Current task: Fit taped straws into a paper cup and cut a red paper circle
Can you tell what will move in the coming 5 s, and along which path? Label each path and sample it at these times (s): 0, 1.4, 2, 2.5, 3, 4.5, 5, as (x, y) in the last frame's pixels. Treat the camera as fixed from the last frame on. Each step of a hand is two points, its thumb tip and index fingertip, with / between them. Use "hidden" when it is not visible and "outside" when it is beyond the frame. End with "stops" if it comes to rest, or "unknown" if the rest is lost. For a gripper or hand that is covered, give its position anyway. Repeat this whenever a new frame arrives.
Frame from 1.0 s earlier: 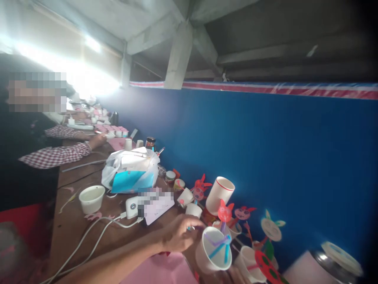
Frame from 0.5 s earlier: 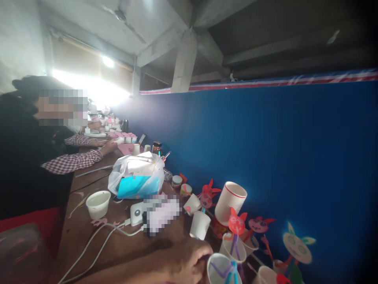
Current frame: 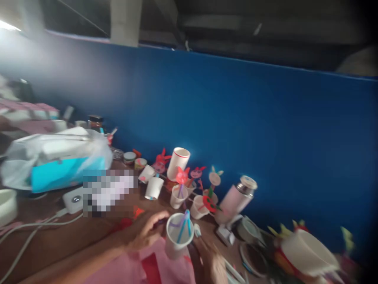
white paper cup: (178, 237) (173, 255) (167, 258) (171, 269) (172, 273) (161, 272) (160, 274)
taped blue and purple straws: (184, 223) (177, 243) (171, 239) (177, 251) (176, 255) (170, 251) (170, 253)
left hand: (171, 225)/(170, 231) (170, 251)/(176, 231) (173, 239)/(175, 248) (177, 255)/(181, 260) (176, 261)/(183, 261) (168, 256)/(174, 261) (168, 259)/(172, 266)
right hand: (193, 246)/(188, 244) (186, 269)/(187, 273) (180, 269)/(180, 257) outside/(192, 237) (165, 282)/(187, 239) (171, 282)/(181, 251) (176, 274)/outside

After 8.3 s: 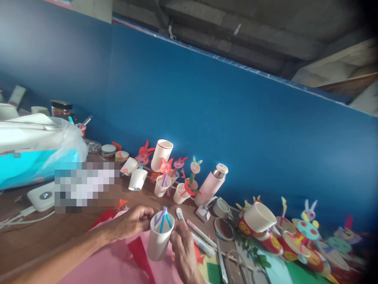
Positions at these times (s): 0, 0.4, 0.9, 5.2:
taped blue and purple straws: (163, 219) (162, 214) (162, 229) (159, 233)
right hand: (173, 230)/(172, 236) (174, 230)/(172, 235) (170, 242)/(171, 249) unknown

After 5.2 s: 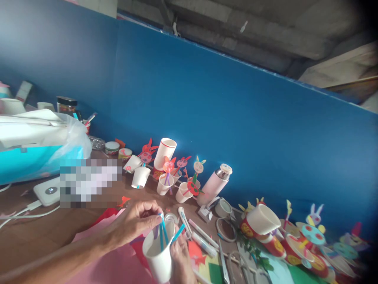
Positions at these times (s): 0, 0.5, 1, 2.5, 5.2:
white paper cup: hidden (158, 261) (160, 264) (156, 258) (151, 249)
taped blue and purple straws: (162, 232) (161, 236) (162, 238) (157, 234) (152, 228)
left hand: (164, 217)/(161, 221) (163, 220)/(160, 228) (163, 226)/(162, 228) (162, 225)/(154, 231) (154, 227)/(153, 224)

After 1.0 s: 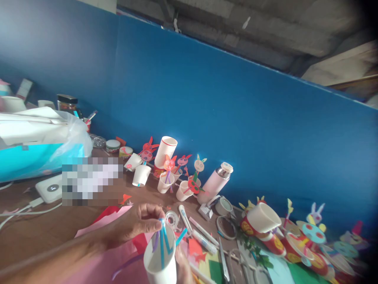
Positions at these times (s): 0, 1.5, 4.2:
white paper cup: (161, 261) (156, 255) (152, 246)
taped blue and purple straws: (162, 236) (158, 231) (152, 226)
left hand: (164, 224)/(162, 226) (163, 222)/(155, 228) (155, 225)/(154, 222)
right hand: (167, 247)/(164, 240) (173, 238)/(164, 225) (167, 234)/(167, 222)

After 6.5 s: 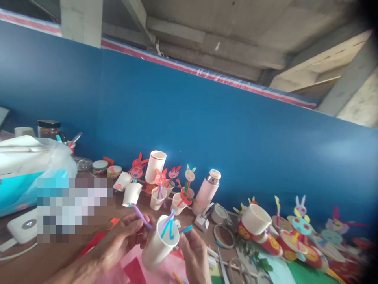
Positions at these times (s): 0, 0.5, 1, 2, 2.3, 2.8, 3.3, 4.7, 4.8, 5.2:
white paper cup: (159, 244) (160, 258) (165, 257) (155, 277) (152, 283) outside outside outside outside (153, 272)
taped blue and purple straws: (169, 226) (161, 234) (164, 242) (159, 250) (157, 255) (156, 259) (156, 259) (154, 263) (158, 255) (165, 245)
right hand: (180, 232)/(174, 235) (177, 234)/(170, 239) (179, 239)/(173, 232) (172, 246)/(174, 266) (170, 249)/(168, 263) (167, 256)/(164, 271) (163, 258)/(165, 273) (161, 259)/(169, 272) (165, 253)/(172, 267) (172, 244)/(176, 259)

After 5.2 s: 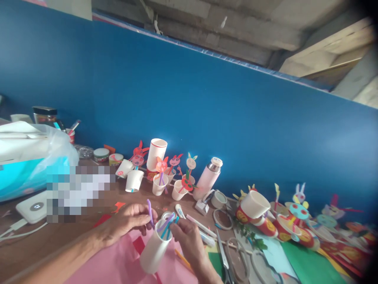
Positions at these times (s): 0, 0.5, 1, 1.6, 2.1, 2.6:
white paper cup: (155, 249) (149, 259) (146, 262) (140, 257) (142, 255) (141, 254)
taped blue and purple straws: (166, 226) (159, 234) (158, 235) (153, 233) stops
left hand: (154, 217)/(157, 218) (160, 222)/(154, 239) (163, 224)/(164, 236) (161, 222)/(166, 231) (161, 220)/(168, 225) (159, 221)/(161, 232)
right hand: (173, 226)/(176, 238) (167, 234)/(171, 248) (164, 235)/(170, 248) (161, 231)/(159, 246) (159, 226)/(166, 237) (159, 223)/(169, 237)

